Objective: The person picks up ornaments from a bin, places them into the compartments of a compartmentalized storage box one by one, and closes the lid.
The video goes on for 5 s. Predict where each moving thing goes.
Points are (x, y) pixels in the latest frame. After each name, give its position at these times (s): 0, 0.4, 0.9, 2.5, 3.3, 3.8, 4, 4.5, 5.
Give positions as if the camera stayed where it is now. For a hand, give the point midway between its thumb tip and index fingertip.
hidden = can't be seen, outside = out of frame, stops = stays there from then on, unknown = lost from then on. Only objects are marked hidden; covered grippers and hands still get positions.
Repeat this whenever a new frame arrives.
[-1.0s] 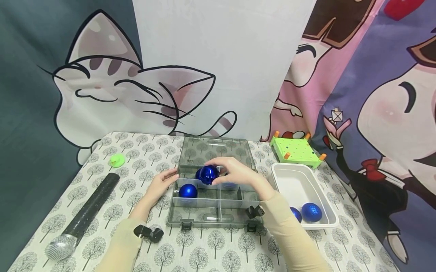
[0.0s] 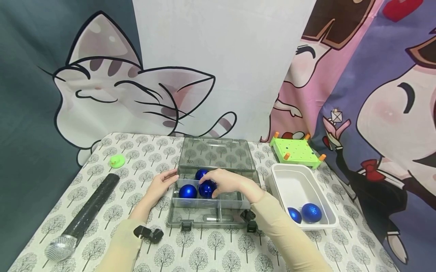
right hand: (205, 191) (204, 194) (204, 194) (214, 178) (263, 166) (282, 180) (285, 187) (287, 206) (288, 212)

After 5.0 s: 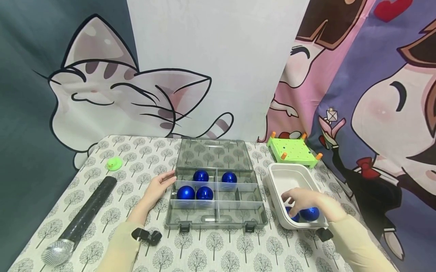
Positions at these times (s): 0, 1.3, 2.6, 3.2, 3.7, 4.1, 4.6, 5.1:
satin blue ball ornament: (292, 215) (290, 206) (262, 176) (237, 177) (229, 184) (227, 186) (227, 190) (228, 192)
right hand: (285, 211) (287, 210) (259, 178) (235, 178) (226, 187) (225, 191) stops

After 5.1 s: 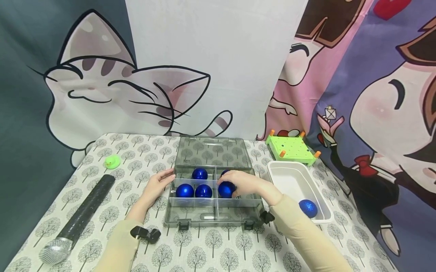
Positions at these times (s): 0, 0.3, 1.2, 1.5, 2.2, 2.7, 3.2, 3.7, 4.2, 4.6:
right hand: (225, 192) (223, 190) (222, 189) (227, 183) (258, 174) (281, 177) (295, 194) (302, 206) (306, 211) (306, 206)

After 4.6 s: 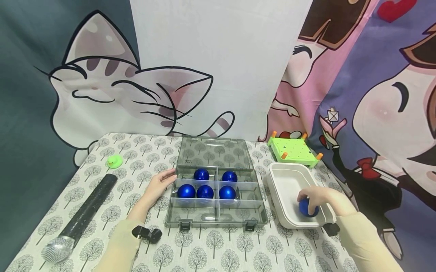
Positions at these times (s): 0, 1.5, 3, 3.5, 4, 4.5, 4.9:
glittery blue ball ornament: (309, 207) (257, 181) (252, 190) (250, 191) (248, 193) stops
right hand: (308, 208) (256, 184) (251, 193) (249, 194) stops

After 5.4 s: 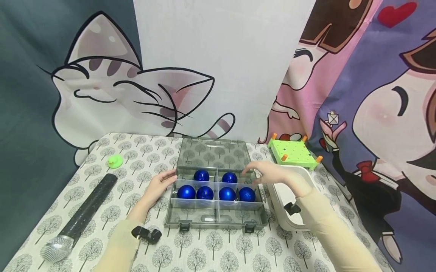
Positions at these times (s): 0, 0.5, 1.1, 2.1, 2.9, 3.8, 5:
translucent gray storage box lid: (215, 155) (215, 155) (215, 155) (215, 155) (215, 151) (218, 142) (223, 145)
right hand: (247, 180) (249, 154) (249, 148) (247, 162) (249, 157) (254, 149) (264, 156)

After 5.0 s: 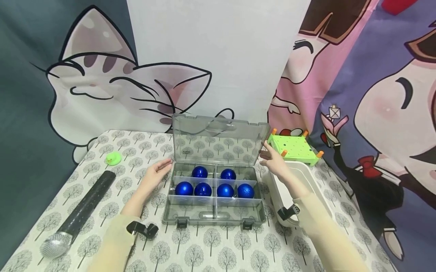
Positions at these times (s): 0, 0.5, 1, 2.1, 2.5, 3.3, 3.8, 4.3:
translucent gray storage box lid: (219, 141) (219, 148) (217, 167) (215, 191) stops
left hand: (169, 162) (168, 151) (166, 162) (166, 174) (167, 174) (176, 213) (175, 219) (177, 221)
right hand: (262, 152) (265, 159) (266, 168) (261, 182) (255, 180) (185, 209) (182, 216) (182, 216)

